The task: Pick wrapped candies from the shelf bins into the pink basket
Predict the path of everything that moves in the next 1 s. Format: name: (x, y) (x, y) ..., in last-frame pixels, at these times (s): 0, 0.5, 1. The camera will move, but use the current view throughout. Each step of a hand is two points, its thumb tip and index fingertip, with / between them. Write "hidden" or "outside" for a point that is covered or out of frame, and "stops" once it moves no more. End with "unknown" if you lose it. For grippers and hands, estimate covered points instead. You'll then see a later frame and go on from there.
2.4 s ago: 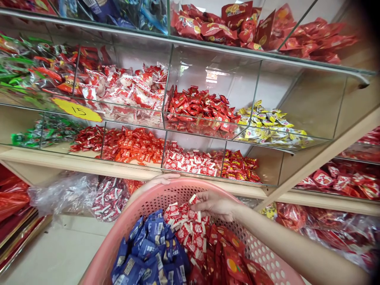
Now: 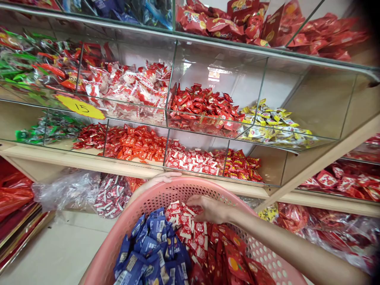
right hand: (194, 221)/(186, 211) (188, 210)/(186, 208) (186, 209)/(183, 202)

